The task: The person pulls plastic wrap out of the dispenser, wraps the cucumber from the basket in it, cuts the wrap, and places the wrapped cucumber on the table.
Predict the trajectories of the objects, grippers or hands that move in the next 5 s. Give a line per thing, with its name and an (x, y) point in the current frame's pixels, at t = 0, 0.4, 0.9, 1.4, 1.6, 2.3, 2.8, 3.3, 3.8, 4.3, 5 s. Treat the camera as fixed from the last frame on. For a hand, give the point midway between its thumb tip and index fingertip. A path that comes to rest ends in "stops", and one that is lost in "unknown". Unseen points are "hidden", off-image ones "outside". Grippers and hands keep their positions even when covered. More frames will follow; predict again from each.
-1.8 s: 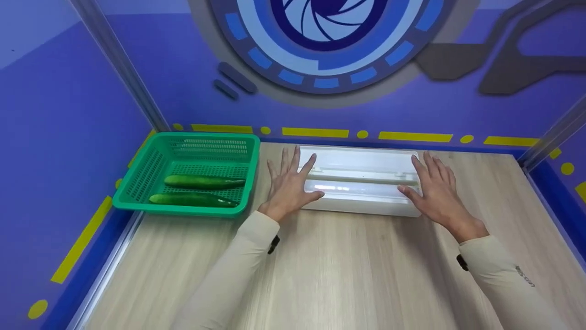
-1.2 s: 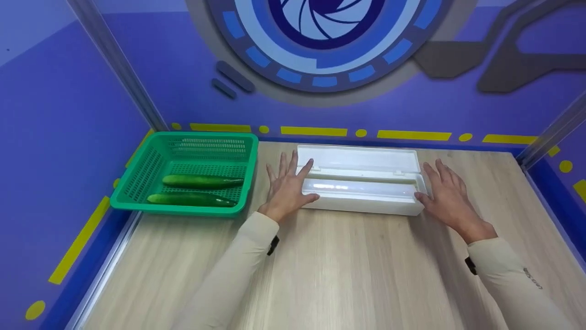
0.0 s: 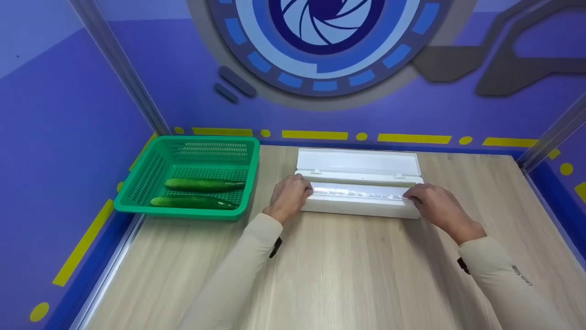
clear plastic wrap: (358, 193) (359, 192) (360, 190) (361, 191) (362, 191) (362, 192) (362, 192) (363, 191) (365, 189) (366, 186) (368, 184)
left hand: (314, 195) (314, 190) (316, 185) (320, 191) (320, 191) (319, 190) (318, 191) (317, 191) (317, 188) (317, 182) (318, 175)
right hand: (410, 203) (413, 194) (415, 192) (411, 196) (413, 196) (417, 197) (417, 197) (419, 194) (423, 191) (428, 184) (436, 178)

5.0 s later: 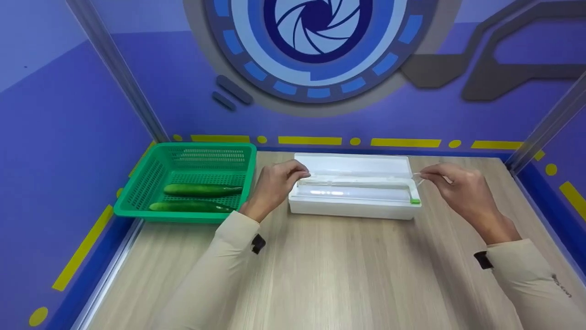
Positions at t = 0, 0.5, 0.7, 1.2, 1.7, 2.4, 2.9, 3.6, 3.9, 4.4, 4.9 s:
clear plastic wrap: (360, 185) (362, 189) (363, 193) (363, 210) (361, 229) (357, 236) (356, 240) (356, 244) stops
left hand: (312, 178) (314, 184) (314, 192) (313, 222) (313, 250) (312, 260) (310, 268) (311, 271) (314, 267) (312, 272) (312, 273)
right hand: (425, 179) (432, 192) (434, 201) (434, 227) (422, 254) (411, 266) (408, 270) (403, 275) (402, 277) (400, 274) (398, 266)

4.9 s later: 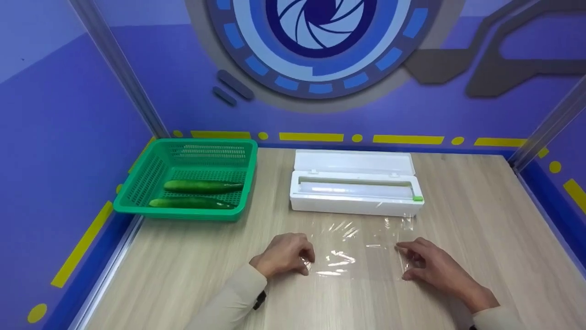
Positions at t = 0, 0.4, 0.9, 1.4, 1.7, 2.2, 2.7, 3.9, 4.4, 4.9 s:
left hand: (313, 270) (317, 265) (315, 262) (316, 264) (315, 264) (315, 253) (294, 218) (234, 194) (230, 199) (227, 204)

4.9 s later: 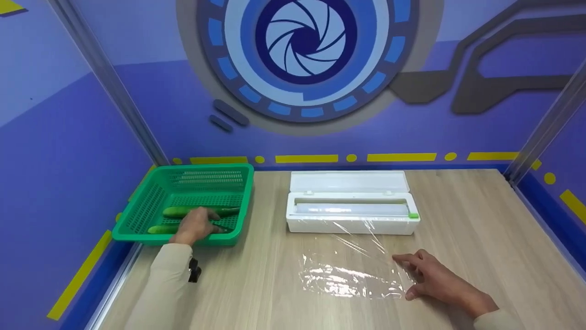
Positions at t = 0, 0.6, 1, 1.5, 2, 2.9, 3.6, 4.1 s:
green cucumber: (190, 229) (190, 229) (190, 227) (190, 229) (200, 219) (209, 205) (219, 203) (232, 206)
left hand: (224, 228) (222, 228) (223, 228) (223, 228) (225, 217) (231, 196) (249, 193) (268, 202)

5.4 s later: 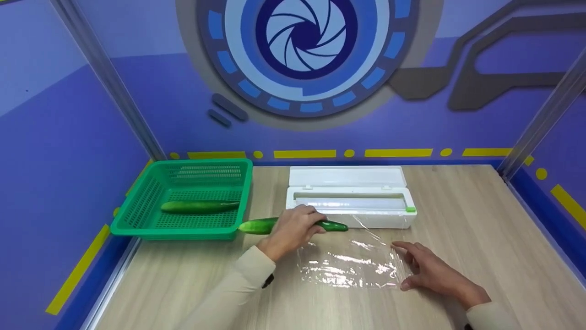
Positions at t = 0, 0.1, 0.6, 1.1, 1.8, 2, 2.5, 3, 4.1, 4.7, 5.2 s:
green cucumber: (293, 225) (298, 226) (321, 238) (339, 247) (350, 253) (352, 254) (352, 261) (357, 259) stops
left hand: (331, 228) (335, 230) (357, 242) (372, 252) (385, 259) (386, 261) (361, 264) stops
right hand: (398, 267) (397, 266) (397, 265) (397, 265) (397, 266) (397, 265) (397, 266) (397, 265) (415, 278) (412, 280) (407, 277)

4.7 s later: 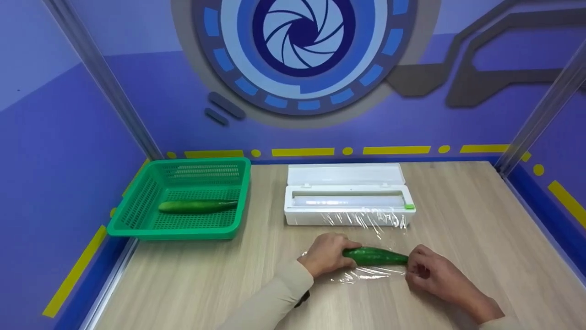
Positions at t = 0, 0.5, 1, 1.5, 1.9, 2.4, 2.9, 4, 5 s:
left hand: (362, 259) (362, 259) (361, 258) (360, 258) (360, 258) (360, 258) (360, 259) (361, 258) (336, 271)
right hand: (411, 277) (407, 274) (410, 274) (420, 266) (411, 252) (404, 254) (406, 251) (399, 263) (398, 263)

